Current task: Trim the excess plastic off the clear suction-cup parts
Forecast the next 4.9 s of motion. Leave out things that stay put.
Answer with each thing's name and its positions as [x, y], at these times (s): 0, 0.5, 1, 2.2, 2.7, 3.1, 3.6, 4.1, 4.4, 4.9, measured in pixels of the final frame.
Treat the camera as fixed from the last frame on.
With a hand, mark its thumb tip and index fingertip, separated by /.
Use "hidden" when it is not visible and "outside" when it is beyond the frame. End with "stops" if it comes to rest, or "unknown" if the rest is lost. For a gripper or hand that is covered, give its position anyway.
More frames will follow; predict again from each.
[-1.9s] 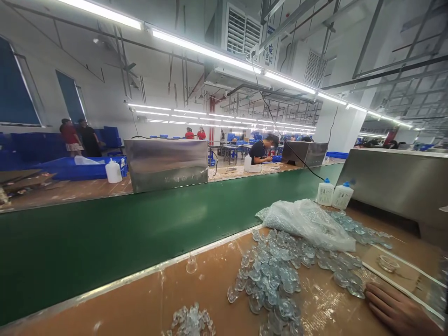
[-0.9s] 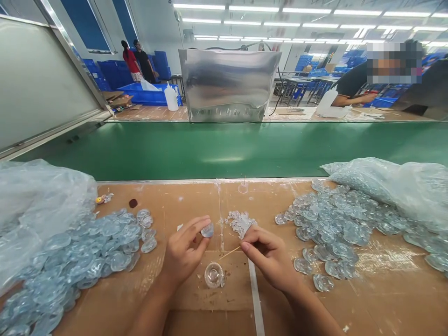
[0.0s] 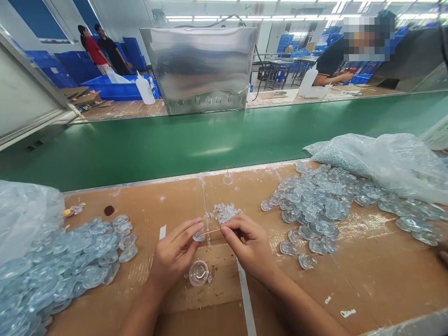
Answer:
clear suction cup: [199, 236] [200, 236] [202, 236] [195, 231] [192, 229] [192, 232] [191, 233] [192, 233] [194, 234] [205, 246]
left hand: [194, 234]/[203, 225] [195, 235]/[203, 226] [198, 237]/[205, 225] [194, 235]/[198, 223] [191, 233]/[194, 222] [191, 234]/[195, 223] [189, 234]/[194, 223] [190, 234]/[195, 223] [191, 235]/[197, 225] [198, 243]/[209, 233]
right hand: [224, 228]/[221, 235] [223, 228]/[220, 235] [224, 228]/[219, 233] [222, 238]/[223, 249] [218, 228]/[211, 227] [214, 230]/[206, 223] [217, 232]/[211, 228] [217, 233]/[212, 235] [217, 229]/[212, 229] [214, 244]/[205, 243]

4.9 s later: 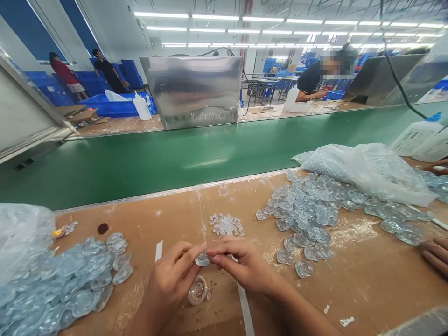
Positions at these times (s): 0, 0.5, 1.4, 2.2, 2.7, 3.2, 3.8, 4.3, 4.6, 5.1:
clear suction cup: [203, 259] [214, 275] [225, 303] [232, 306] [236, 244] [250, 231] [251, 229] hidden hidden hidden
left hand: [196, 257]/[207, 245] [208, 277]/[220, 264] [223, 310]/[227, 299] [225, 304]/[233, 288] [186, 247]/[192, 237] [200, 231]/[204, 231] [201, 225]/[202, 229] [201, 226]/[202, 229] [201, 225]/[202, 229] [200, 232]/[202, 236]
right hand: [212, 256]/[204, 256] [219, 272]/[218, 271] [230, 296]/[231, 289] [237, 307]/[233, 284] [227, 231]/[225, 232] [242, 218]/[238, 210] [243, 215]/[239, 210] [251, 209]/[247, 204] [258, 210]/[252, 206] [259, 213]/[258, 207]

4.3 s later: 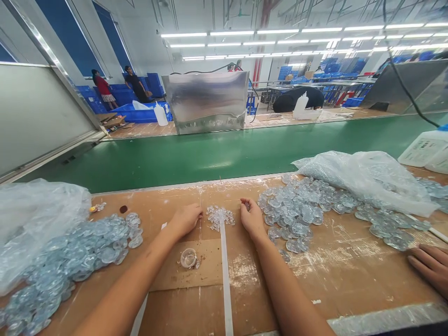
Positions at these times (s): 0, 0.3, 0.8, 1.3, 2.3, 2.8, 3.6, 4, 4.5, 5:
thin wooden stick: hidden hidden hidden hidden [195, 256] [191, 254] [201, 228] stops
left hand: [200, 214]/[201, 218] [199, 213]/[201, 217] [198, 219]/[200, 222] [138, 243]/[142, 241] [188, 233]/[193, 228] [184, 228]/[188, 221] [190, 232]/[196, 227] [190, 231]/[197, 226] [188, 230]/[195, 225] [186, 230]/[194, 225]
right hand: [242, 203]/[240, 200] [249, 205]/[245, 202] [249, 208]/[251, 203] [226, 215]/[224, 215] [196, 253]/[199, 255] [196, 248]/[199, 253] [209, 224]/[211, 231] [207, 226]/[209, 232] stops

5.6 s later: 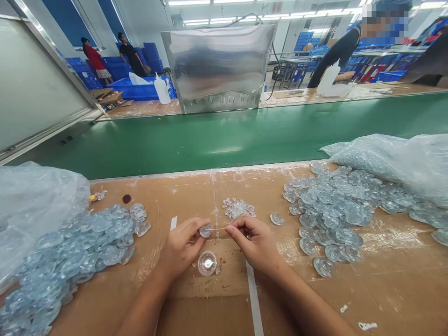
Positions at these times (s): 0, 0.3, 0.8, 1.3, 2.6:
thin wooden stick: [218, 229] [218, 229] [220, 227] [219, 228] [212, 271]
right hand: [227, 227]/[231, 235] [228, 226]/[231, 236] [230, 224]/[232, 233] [229, 223]/[233, 233] [219, 259]/[224, 260]

